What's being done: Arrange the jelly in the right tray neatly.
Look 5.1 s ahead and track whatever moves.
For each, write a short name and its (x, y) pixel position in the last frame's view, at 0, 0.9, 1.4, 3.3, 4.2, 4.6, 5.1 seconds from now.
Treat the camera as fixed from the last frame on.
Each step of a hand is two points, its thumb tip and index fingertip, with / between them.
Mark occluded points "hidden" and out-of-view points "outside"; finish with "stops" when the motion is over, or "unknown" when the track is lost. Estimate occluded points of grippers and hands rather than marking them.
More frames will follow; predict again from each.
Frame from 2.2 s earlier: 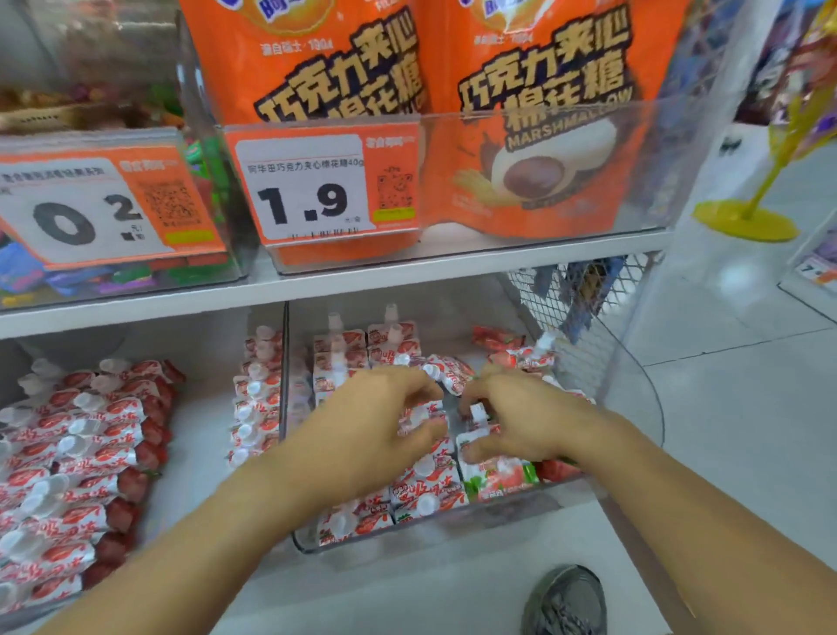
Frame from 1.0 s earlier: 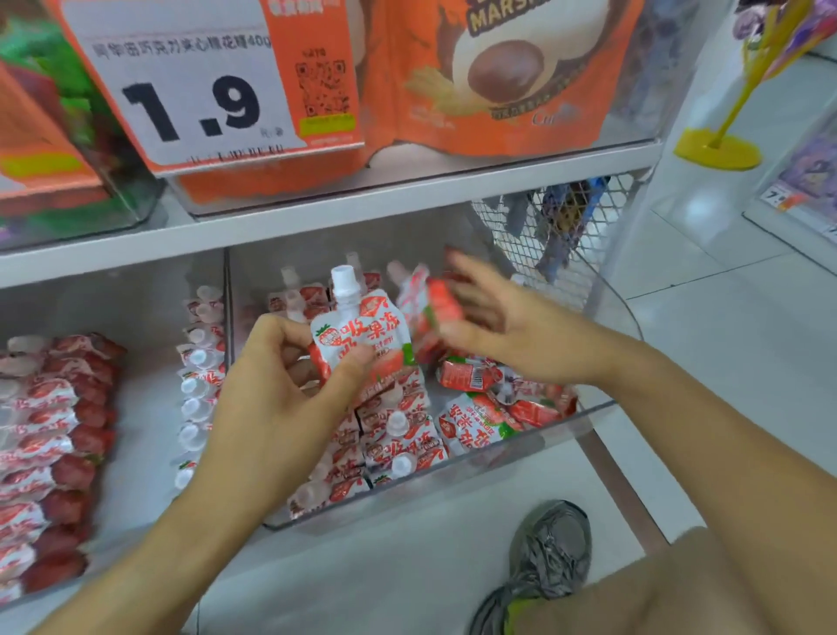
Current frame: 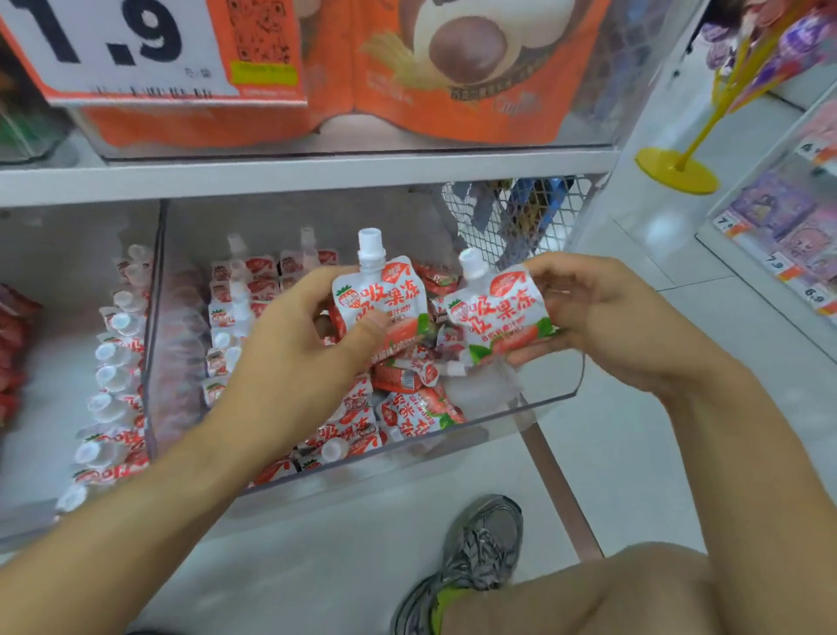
red and white jelly pouch: (382, 305) (438, 312) (505, 372) (496, 386) (488, 397) stops
red and white jelly pouch: (500, 312) (490, 327) (501, 400) (499, 418) stops
red and white jelly pouch: hidden hidden hidden (468, 333) (487, 370) (463, 374) (469, 382)
red and white jelly pouch: (405, 374) (405, 374) (405, 374) (405, 374) (413, 375) (429, 378) (470, 324)
left hand: (382, 310)/(385, 283) (514, 334)/(481, 306) (532, 395)/(526, 362) (442, 308)/(451, 311) (470, 386)/(511, 338) (414, 405)/(484, 345) (467, 337)/(497, 311)
right hand: (539, 307)/(499, 290) (496, 341)/(507, 312) (541, 378)/(537, 323) (570, 428)/(514, 391) (521, 351)/(576, 279) (499, 376)/(484, 337) (523, 395)/(486, 369)

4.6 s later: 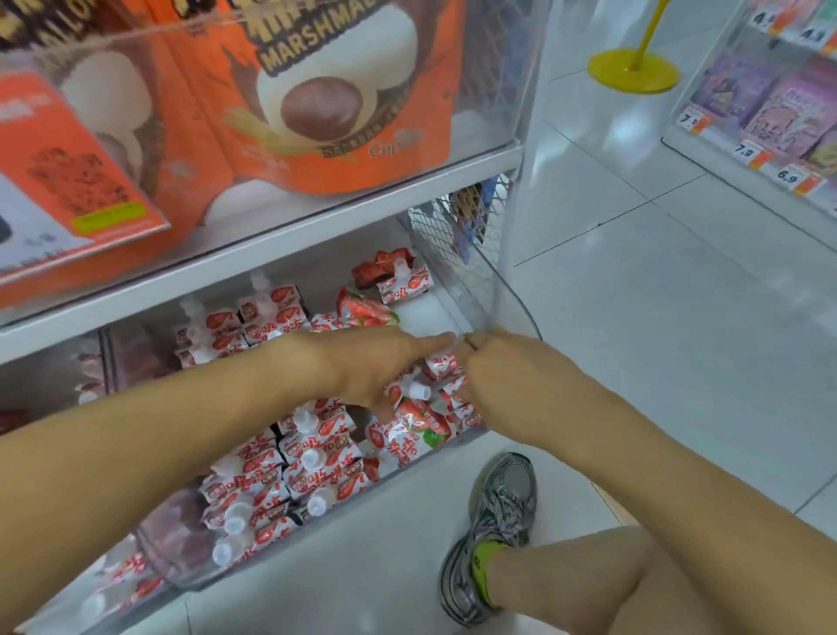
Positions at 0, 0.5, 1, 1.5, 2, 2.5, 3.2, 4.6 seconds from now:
red and white jelly pouch: (366, 309) (366, 309) (366, 309) (366, 309) (366, 309) (366, 309) (375, 322) (309, 381)
red and white jelly pouch: (443, 363) (446, 371) (462, 363) stops
red and white jelly pouch: (403, 390) (429, 333) (451, 341) (451, 338) (448, 344) stops
red and white jelly pouch: (409, 431) (409, 431) (409, 431) (409, 431) (409, 431) (414, 421) (282, 375) (244, 390)
red and white jelly pouch: (405, 284) (405, 284) (405, 284) (405, 284) (405, 284) (405, 284) (405, 284) (410, 308)
left hand: (395, 419)/(450, 343) (428, 344)/(451, 311) (459, 333)/(463, 333) (443, 392)/(473, 315) (440, 384)/(450, 288) (410, 445)/(435, 393) (298, 379)/(262, 366) (308, 391)/(279, 364)
right hand: (466, 375)/(445, 339) (493, 386)/(454, 369) (500, 370)/(503, 341) (502, 364)/(498, 352) (513, 377)/(499, 341) (508, 379)/(498, 355) (364, 340)/(386, 306) (398, 330)/(410, 297)

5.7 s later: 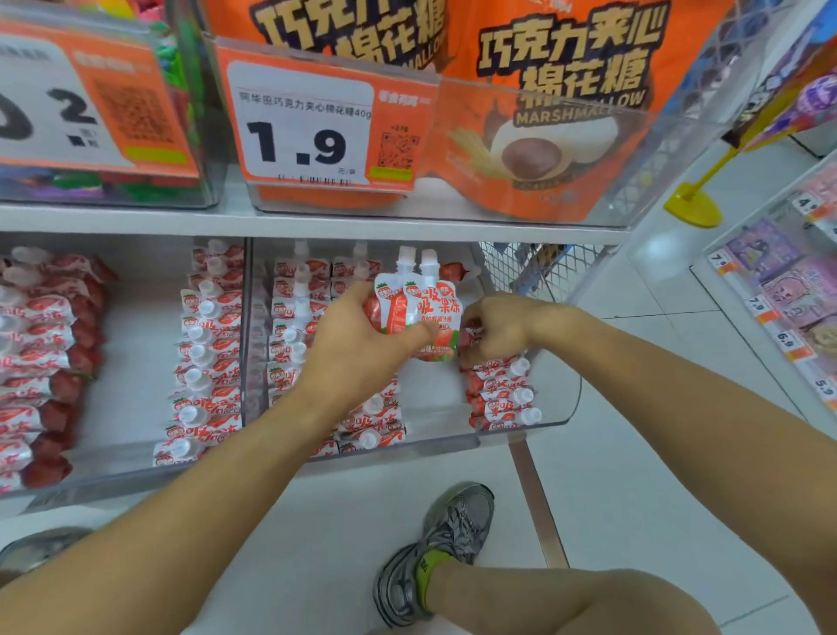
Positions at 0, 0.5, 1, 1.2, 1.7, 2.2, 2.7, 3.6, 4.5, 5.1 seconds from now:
red and white jelly pouch: (433, 318) (470, 281) (508, 297) (509, 312) (499, 316) stops
red and white jelly pouch: (394, 302) (442, 275) (480, 291) (488, 301) stops
red jelly pouch: (452, 272) (452, 272) (452, 272) (452, 272) (452, 272) (454, 273) (473, 279) (477, 288) stops
red and white jelly pouch: (547, 318) (547, 318) (547, 318) (547, 318) (547, 318) (547, 318) (547, 318) (547, 318) (528, 268) (507, 275)
left hand: (436, 325)/(408, 294) (466, 298)/(447, 290) (484, 319)/(475, 274) (489, 328)/(480, 286) (467, 326)/(472, 284) (461, 276)/(458, 246) (459, 284)/(462, 266) (476, 293)/(459, 291) (477, 253)/(466, 255) (466, 265)/(464, 252)
right hand: (459, 362)/(462, 340) (507, 323)/(507, 296) (540, 350)/(545, 335) (540, 347)/(549, 336) (543, 347)/(552, 336) (541, 343)/(554, 337) (539, 345)/(552, 336) (539, 339)/(551, 336) (531, 350)/(542, 332) (550, 339)/(554, 319)

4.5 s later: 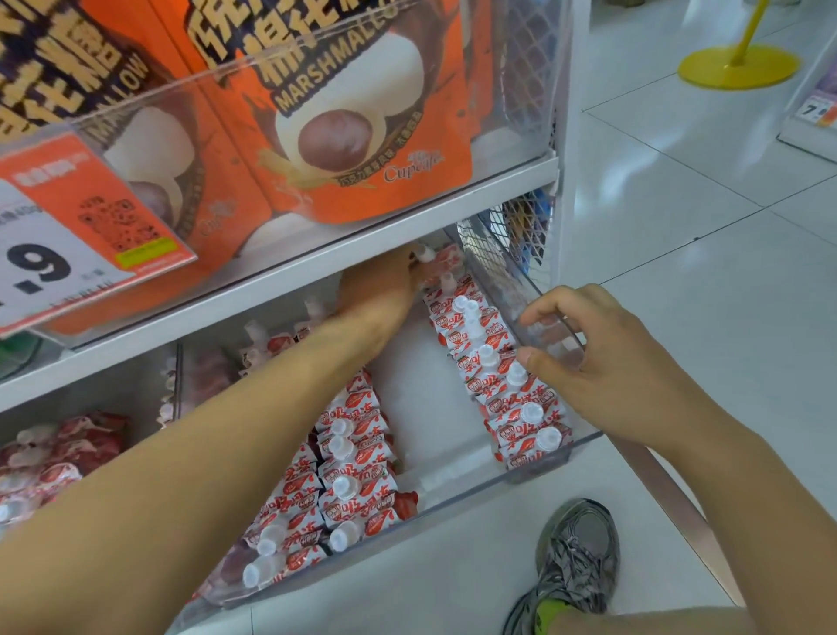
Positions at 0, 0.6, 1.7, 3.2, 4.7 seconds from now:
red and white jelly pouch: (441, 263) (449, 273) (430, 292) (454, 272) (454, 272)
row of red and white jelly pouches: (353, 432) (353, 432) (353, 432) (353, 432) (350, 399)
left hand: (433, 257)/(425, 263) (432, 273)/(429, 259) (424, 285)/(425, 300) (464, 277)/(464, 280) (382, 484)/(337, 458)
right hand: (518, 352)/(522, 324) (528, 333)/(522, 306) (424, 279)/(421, 244) (543, 339)/(528, 336) (349, 492)/(369, 375)

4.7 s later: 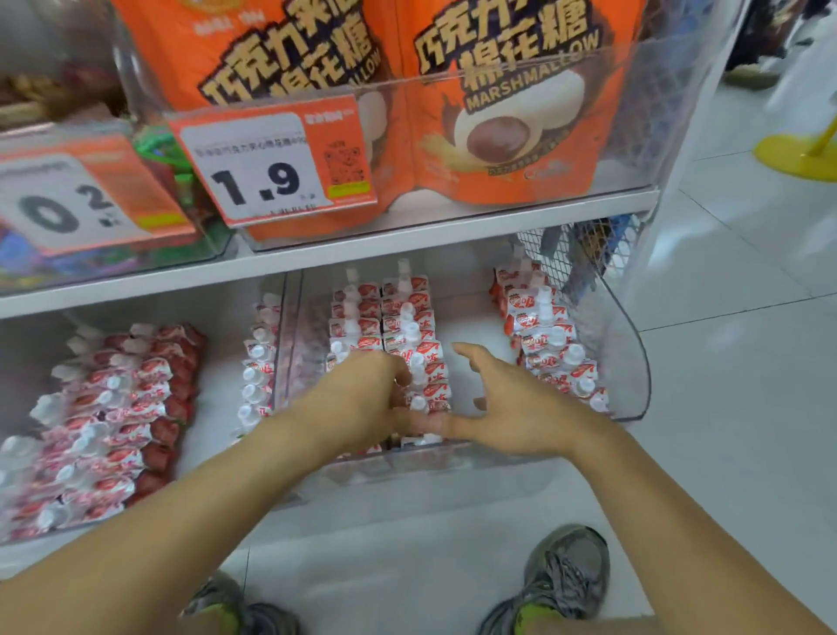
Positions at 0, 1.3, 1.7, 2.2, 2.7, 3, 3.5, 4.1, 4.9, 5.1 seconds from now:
row of red and white jelly pouches: (416, 360) (439, 367) (448, 363) (452, 368) (455, 372) (455, 370) (453, 358) (451, 355) (451, 353) (433, 339)
left hand: (440, 429)/(400, 403) (427, 317)/(398, 327) (429, 291)/(403, 305) (425, 284)/(407, 285) (428, 293)/(425, 285) (425, 293)/(421, 287) (441, 340)/(444, 333) (480, 385)/(473, 392) (469, 376)/(469, 396) (402, 363)/(386, 332)
right hand: (421, 423)/(443, 340) (437, 298)/(446, 289) (440, 291)/(440, 291) (451, 288)/(439, 296) (448, 292)/(438, 292) (447, 285)/(434, 298) (452, 315)/(452, 306) (464, 347)/(455, 383) (457, 345)/(457, 373) (450, 313)/(464, 285)

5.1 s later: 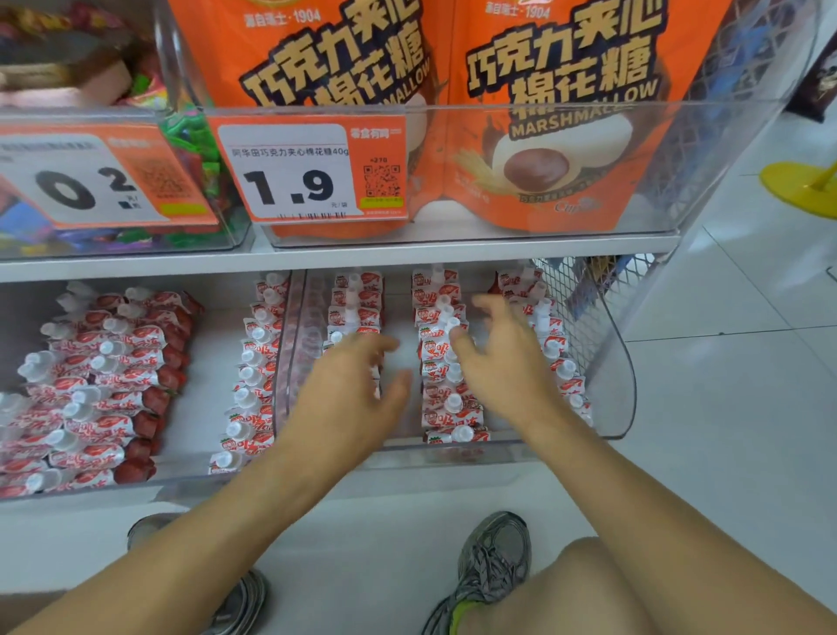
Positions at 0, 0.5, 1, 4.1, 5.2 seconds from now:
row of red and white jelly pouches: (353, 327) (348, 360) (343, 364) (339, 348) (339, 348)
left hand: (404, 369)/(390, 334) (294, 392)/(296, 337) (290, 395)/(285, 336) (445, 392)/(452, 382) (428, 327)/(433, 339)
right hand: (456, 323)/(472, 295) (341, 285)/(347, 290) (334, 290)/(350, 306) (451, 339)/(434, 369) (444, 304)/(446, 326)

